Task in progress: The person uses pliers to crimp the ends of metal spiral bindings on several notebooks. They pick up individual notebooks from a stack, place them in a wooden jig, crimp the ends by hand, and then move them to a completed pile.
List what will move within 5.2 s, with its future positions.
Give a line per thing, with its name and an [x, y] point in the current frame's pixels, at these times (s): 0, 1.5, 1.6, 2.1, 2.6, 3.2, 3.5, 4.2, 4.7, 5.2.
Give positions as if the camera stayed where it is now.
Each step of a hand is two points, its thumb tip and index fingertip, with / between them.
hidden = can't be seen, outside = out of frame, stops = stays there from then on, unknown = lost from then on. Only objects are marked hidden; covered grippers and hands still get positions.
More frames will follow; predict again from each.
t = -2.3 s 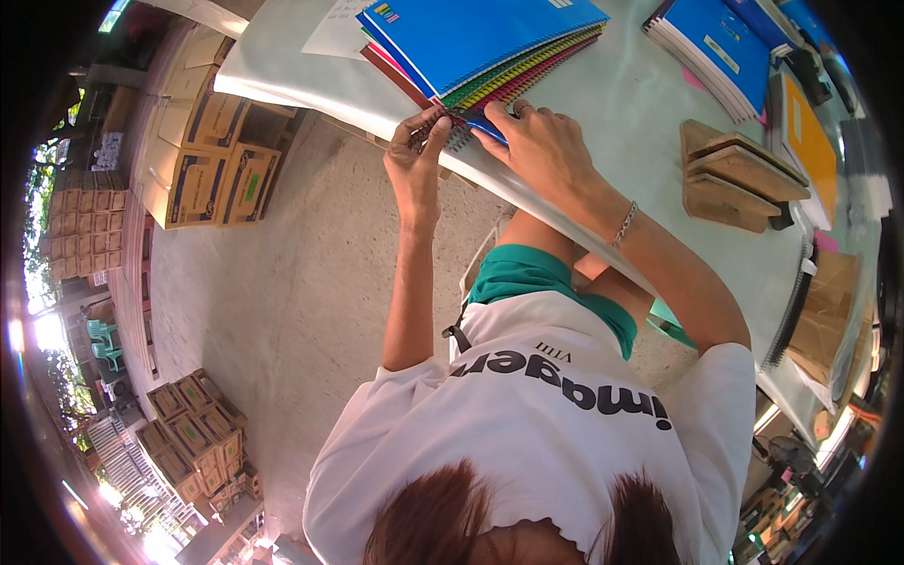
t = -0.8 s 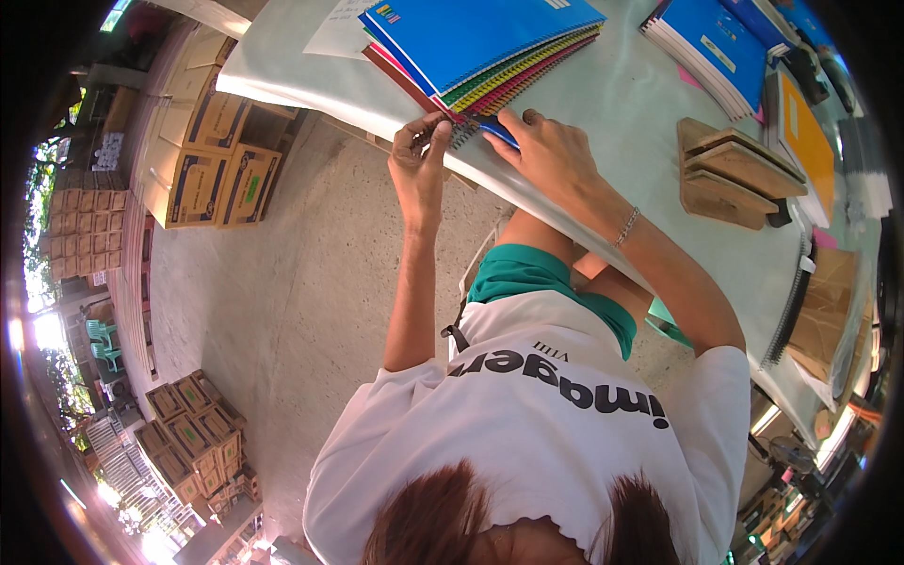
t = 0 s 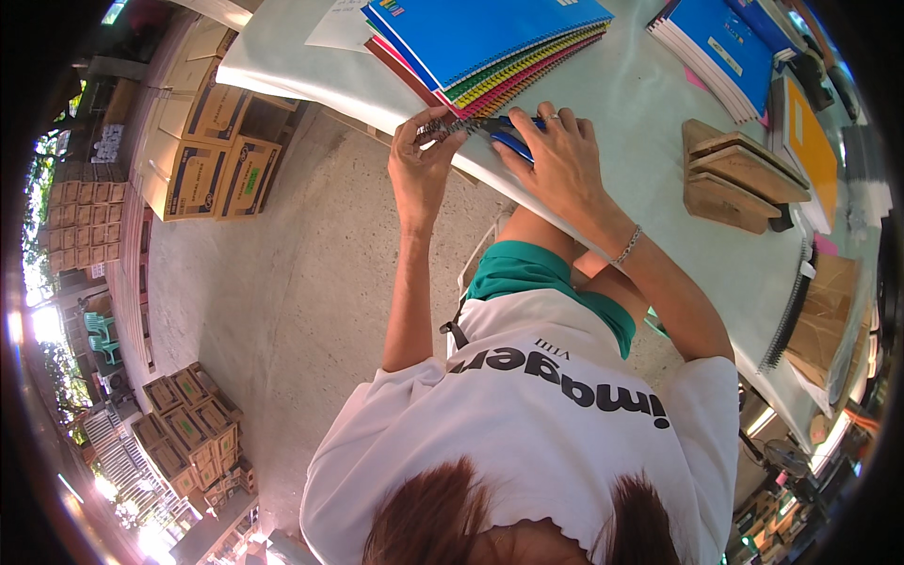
blue-handled pliers: [506, 133] [507, 136] [515, 136] [514, 137] [510, 134] [532, 139] [598, 138] [579, 148] [595, 151] [521, 145]
spiral wire clippings: [432, 131] [421, 154] [425, 156] [444, 153] [450, 149] [450, 161] [590, 170] hidden hidden hidden
left hand: [463, 135]/[444, 115] [445, 133]/[440, 121] [448, 136]/[443, 123] [475, 145]/[455, 127] [470, 143]/[459, 126] [471, 157]/[464, 143] [634, 187]/[636, 170] [868, 364]/[870, 357] [857, 317]/[871, 302] [415, 56]/[425, 43]
right hand: [503, 148]/[518, 117] [501, 148]/[520, 125] [510, 149]/[527, 121] [513, 149]/[526, 121] [510, 144]/[521, 120] [528, 150]/[545, 130] [578, 164]/[594, 138] [568, 160]/[593, 137] [593, 171]/[613, 133] [517, 168]/[535, 118]

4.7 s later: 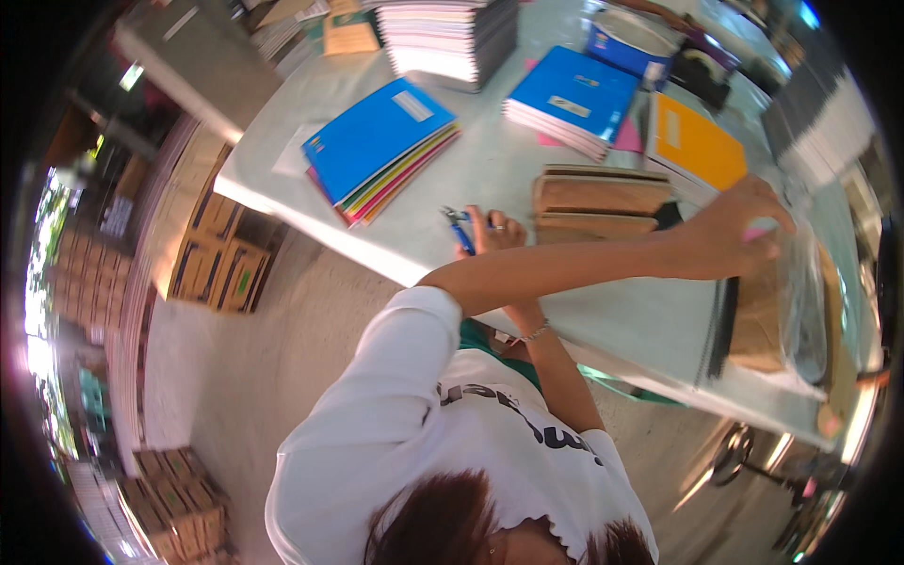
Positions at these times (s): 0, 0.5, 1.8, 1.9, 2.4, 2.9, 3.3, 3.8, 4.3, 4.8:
blue-handled pliers: [462, 230] [396, 237] [368, 231] [364, 233] [374, 235] [377, 240] [378, 246] [383, 241] stops
left hand: [768, 258]/[781, 231] [318, 186]/[332, 174] unknown
right hand: [465, 247]/[473, 211] [399, 256]/[403, 216] [362, 245]/[371, 220] [357, 239]/[366, 229] [376, 250]/[380, 214] [378, 253]/[379, 218] [363, 244]/[378, 236] [382, 256]/[387, 221] [374, 242]/[385, 240] [389, 261]/[392, 228]

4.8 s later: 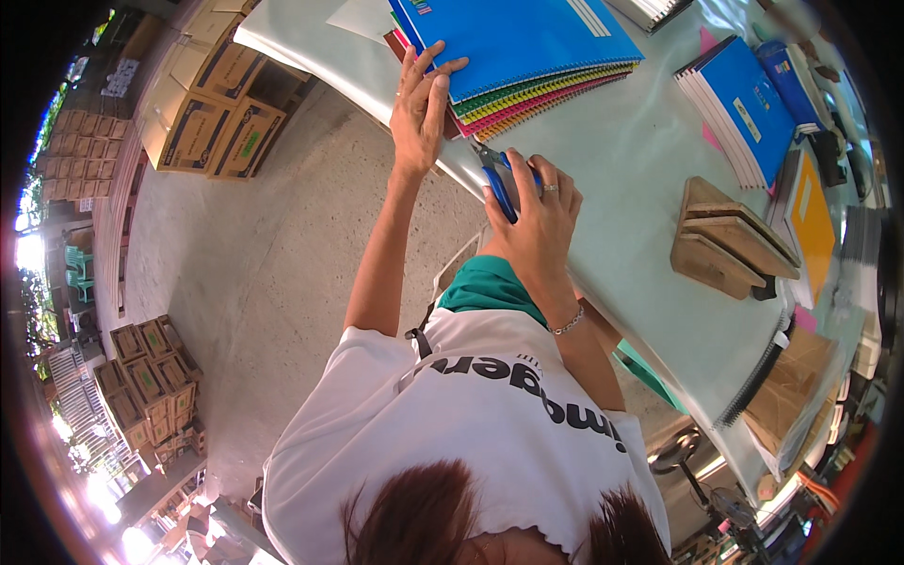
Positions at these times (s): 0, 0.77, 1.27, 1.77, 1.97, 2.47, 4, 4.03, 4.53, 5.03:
blue-handled pliers: [497, 174] [493, 171] [514, 170] [507, 177] [505, 175] [642, 154] [669, 165] stops
stack of multicolored spiral notebooks: [511, 51] [511, 51] [511, 51] [511, 51] [511, 51] [511, 51] [511, 51] [511, 51] [482, 75] [511, 177]
blue spiral notebook: [511, 37] [511, 37] [511, 37] [511, 37] [511, 37] [511, 37] outside [533, 15] [526, 54] [518, 162]
left hand: [443, 77]/[464, 64] [442, 75]/[464, 65] [443, 77]/[463, 63] [443, 78]/[462, 63] [443, 77]/[462, 64] [431, 62]/[448, 53] outside outside outside/[477, 11] [473, 150]/[437, 135]
right hand: [492, 191]/[514, 153] [485, 184]/[505, 155] [503, 186]/[525, 156] [502, 190]/[523, 157] [496, 180]/[516, 167] [620, 153]/[645, 152] [629, 84]/[603, 45] [612, 97]/[583, 63] [550, 97]/[568, 88] [591, 199]/[592, 177]

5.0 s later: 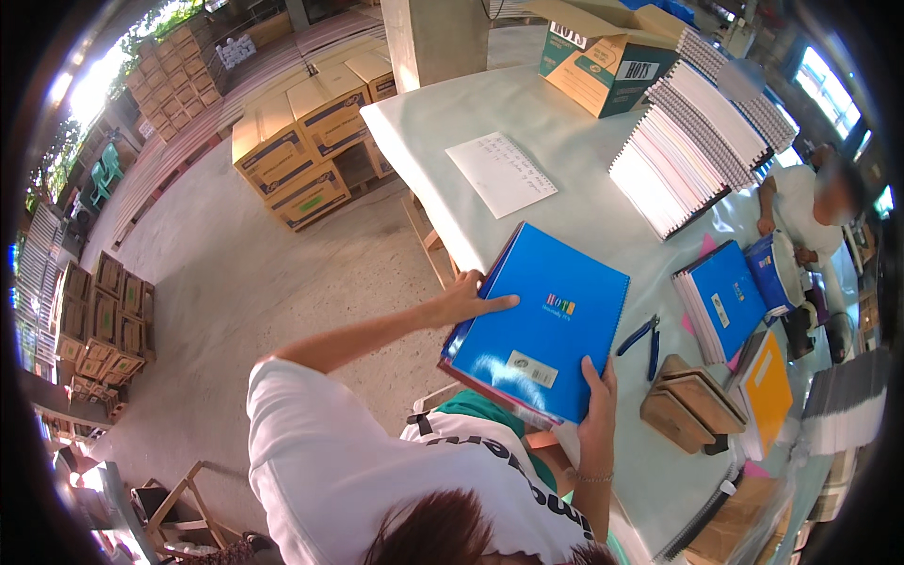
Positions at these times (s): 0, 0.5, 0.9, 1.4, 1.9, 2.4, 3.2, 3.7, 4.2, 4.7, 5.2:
stack of multicolored spiral notebooks: [537, 328] [517, 357] [517, 345] [525, 374] [547, 393] [550, 386] [562, 399] [569, 406] [572, 400] [574, 365] [590, 242]
blue spiral notebook: [544, 319] [516, 357] [506, 342] hidden hidden hidden hidden hidden hidden [556, 347] [580, 250]
purple spiral notebook: hidden hidden hidden hidden [622, 345] [642, 344] [742, 410] [631, 379] [619, 381] hidden hidden
left hand: [518, 301]/[489, 281] [477, 344]/[477, 329] [455, 329]/[475, 328] unknown
right hand: [589, 355]/[591, 343] [553, 433]/[578, 396] [557, 423]/[573, 376] [537, 422]/[519, 397] [557, 426]/[529, 423] [564, 437]/[558, 432] [781, 431]/[800, 416] [614, 399]/[639, 367] [621, 398]/[644, 368] [595, 456]/[651, 376] [601, 312]/[648, 273]

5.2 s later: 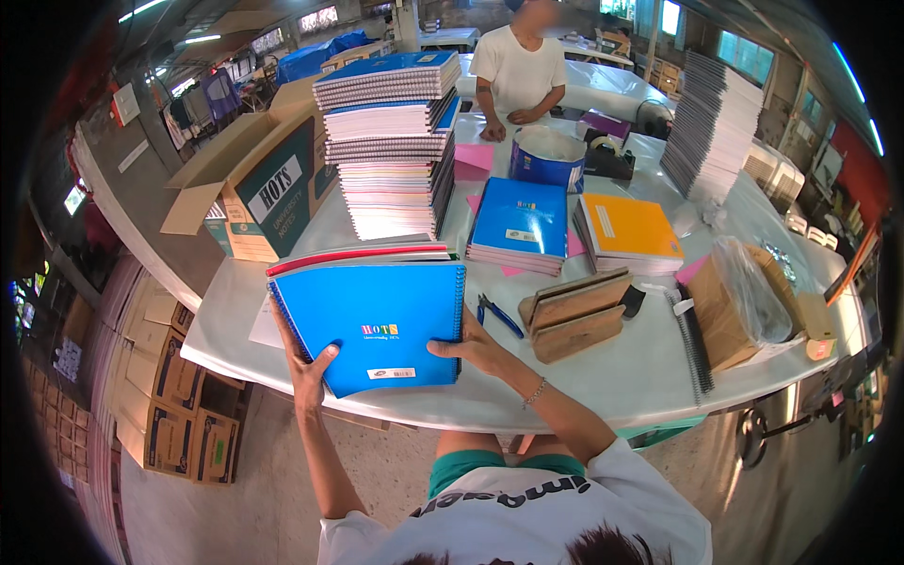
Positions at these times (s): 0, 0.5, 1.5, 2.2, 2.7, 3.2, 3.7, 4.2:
stack of multicolored spiral notebooks: [370, 315] [393, 328] [392, 326] [365, 335] [405, 285] [537, 205] [535, 201] [527, 209]
blue spiral notebook: [371, 326] [399, 346] [395, 348] [373, 357] [403, 290] [538, 201] [535, 192] [530, 200]
left hand: [336, 346]/[292, 306] [360, 373]/[325, 326] [362, 372]/[339, 334] [369, 392]/[350, 359] [332, 346]/[314, 306] [473, 183]/[439, 159] [493, 166]/[475, 146] [511, 190]/[500, 159]
right hand: [426, 348]/[438, 283] [441, 366]/[443, 330] [455, 375]/[455, 308] [383, 331]/[376, 287] [449, 249]/[450, 222] [598, 188]/[586, 200] [583, 200]/[578, 223] [629, 202]/[621, 210]

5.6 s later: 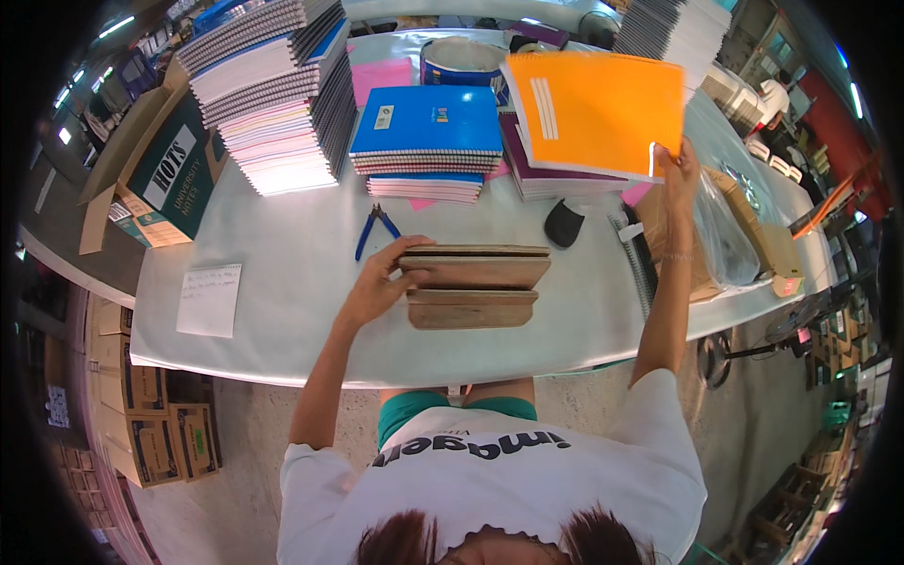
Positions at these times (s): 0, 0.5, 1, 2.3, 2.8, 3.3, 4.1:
wooden jig: [473, 285] [414, 319] stops
orange notebook: [596, 114] [602, 197] [592, 213] [435, 244] [415, 239] [416, 239] [406, 237]
metal spiral coil: hidden hidden hidden [636, 251] [583, 220] [583, 233] [553, 237]
left hand: [426, 273]/[430, 242] [394, 257]/[384, 228] [349, 249]/[346, 229] [327, 199]/[313, 179] [550, 242]/[525, 216] [538, 236]/[526, 223] [511, 261]/[540, 231]
right hand: [656, 146]/[660, 132] [637, 253]/[646, 237] [633, 255]/[641, 240] [642, 230]/[641, 222] [583, 228]/[576, 210] [568, 238]/[560, 220] [553, 243]/[554, 253]

